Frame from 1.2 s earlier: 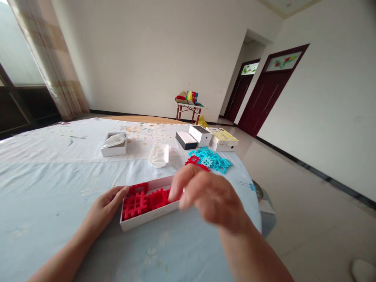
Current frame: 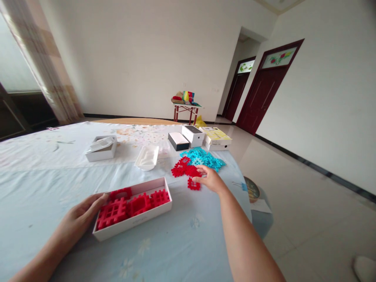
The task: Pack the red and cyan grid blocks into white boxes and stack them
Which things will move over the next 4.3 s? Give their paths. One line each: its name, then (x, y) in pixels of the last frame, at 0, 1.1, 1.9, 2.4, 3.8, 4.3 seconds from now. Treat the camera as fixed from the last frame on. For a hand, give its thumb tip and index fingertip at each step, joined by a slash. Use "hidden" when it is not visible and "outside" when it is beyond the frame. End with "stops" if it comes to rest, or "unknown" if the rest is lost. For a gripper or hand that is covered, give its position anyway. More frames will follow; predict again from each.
solid red grid block: (194, 172) (194, 185) (139, 205) (136, 203) stops
right hand: (193, 180)/(195, 166) (193, 193)/(191, 177) (139, 220)/(120, 196) (144, 215)/(137, 195) (196, 172)/(199, 164) (185, 173)/(193, 165)

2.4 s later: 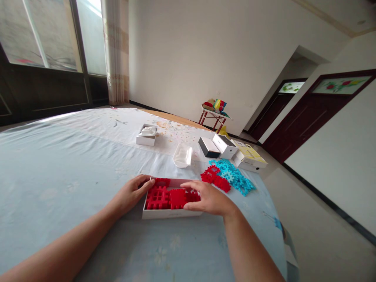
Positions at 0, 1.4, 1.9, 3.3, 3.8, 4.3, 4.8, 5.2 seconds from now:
solid red grid block: (223, 185) (226, 183) (218, 179) (221, 186) (221, 188) (221, 190) (229, 188) (212, 194)
right hand: (187, 209)/(181, 187) (226, 184)/(229, 176) (215, 181)/(223, 175) (220, 193)/(218, 177) (218, 195)/(220, 179) (220, 196)/(220, 181) (228, 194)/(228, 179) (213, 205)/(207, 183)

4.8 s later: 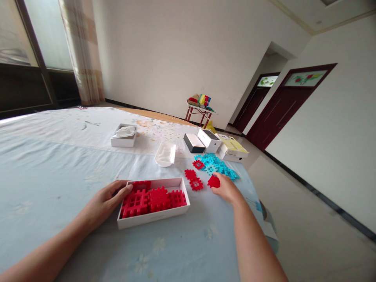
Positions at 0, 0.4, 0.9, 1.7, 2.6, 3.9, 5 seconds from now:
solid red grid block: (214, 182) (197, 190) (190, 186) (178, 195) stops
open-centered red grid block: (196, 184) (196, 184) (196, 184) (196, 184) (196, 184) (194, 178) (193, 169)
solid red grid block: (190, 175) (190, 175) (190, 175) (190, 175) (190, 175) (191, 175) (195, 167)
right hand: (213, 188)/(213, 173) (198, 201)/(191, 181) (190, 199)/(183, 174) (181, 207)/(170, 183) (196, 178)/(198, 173) (193, 185)/(194, 172) (195, 169)/(195, 172)

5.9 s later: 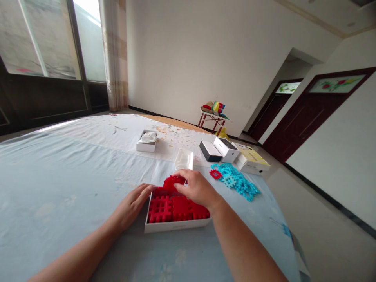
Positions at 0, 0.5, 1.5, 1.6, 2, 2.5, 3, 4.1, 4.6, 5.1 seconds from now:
long white open box: (177, 210) (177, 210) (177, 210) (177, 210) (177, 210) (177, 210) (177, 210) (177, 210) (172, 204) (169, 198)
solid red grid block: (174, 183) (171, 191) (171, 191) (171, 191) hidden hidden hidden hidden hidden hidden
open-centered red grid block: (216, 174) (216, 174) (214, 172) (212, 172) (184, 184) (181, 189) hidden hidden hidden hidden
left hand: (153, 187)/(160, 190) (154, 188)/(160, 192) (156, 188)/(161, 188) (155, 188)/(161, 189) (155, 188)/(160, 190) (155, 188)/(161, 190) (155, 189)/(161, 189) (155, 207)/(154, 179) (148, 218)/(147, 176) (148, 209)/(146, 175)
right hand: (176, 185)/(171, 179) (189, 178)/(185, 172) (214, 174)/(213, 169) (212, 172)/(211, 171) (183, 186)/(181, 182) (177, 191)/(173, 188) (179, 192)/(172, 192) (206, 197)/(204, 180) (198, 229)/(200, 183) (195, 199)/(196, 177)

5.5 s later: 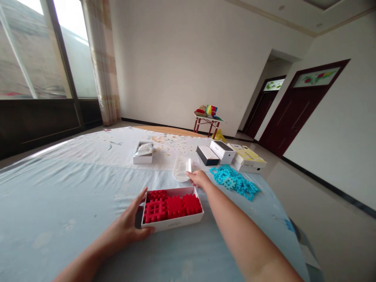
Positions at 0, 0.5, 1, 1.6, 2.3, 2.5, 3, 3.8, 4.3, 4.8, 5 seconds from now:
white plastic insert tray: (183, 168) (200, 175) (197, 185) (205, 183) (209, 178) (208, 175) stops
solid red grid block: (192, 203) (192, 203) (192, 203) (192, 203) (192, 203) (192, 203) (192, 203) (192, 203) (187, 204) (186, 196) (182, 190)
left hand: (149, 225)/(146, 190) (150, 224)/(146, 189) (151, 224)/(147, 189) (152, 218)/(155, 194) (141, 195)/(145, 190) (142, 196)/(148, 193) stops
right hand: (187, 172)/(189, 179) (214, 175)/(213, 172) (210, 198)/(210, 197) (221, 190)/(219, 188) (223, 181)/(225, 173) (192, 199)/(190, 188) (153, 217)/(152, 209) (172, 190)/(172, 192) (186, 206)/(184, 193) (193, 192)/(188, 192) (188, 185)/(184, 185)

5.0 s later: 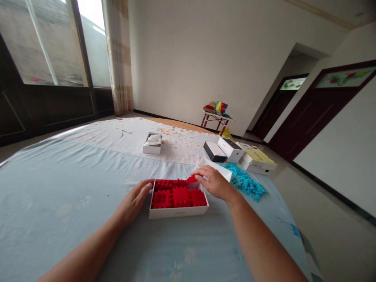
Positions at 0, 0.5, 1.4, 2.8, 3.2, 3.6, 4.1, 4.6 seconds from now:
solid red grid block: (181, 195) (181, 195) (182, 192) (182, 190) (185, 184) stops
right hand: (196, 178)/(191, 178) (186, 180)/(182, 180) (184, 182)/(179, 180) (188, 189)/(183, 186) (191, 183)/(188, 184) (192, 184)/(189, 184) (215, 174)/(218, 164) (216, 176)/(216, 170)

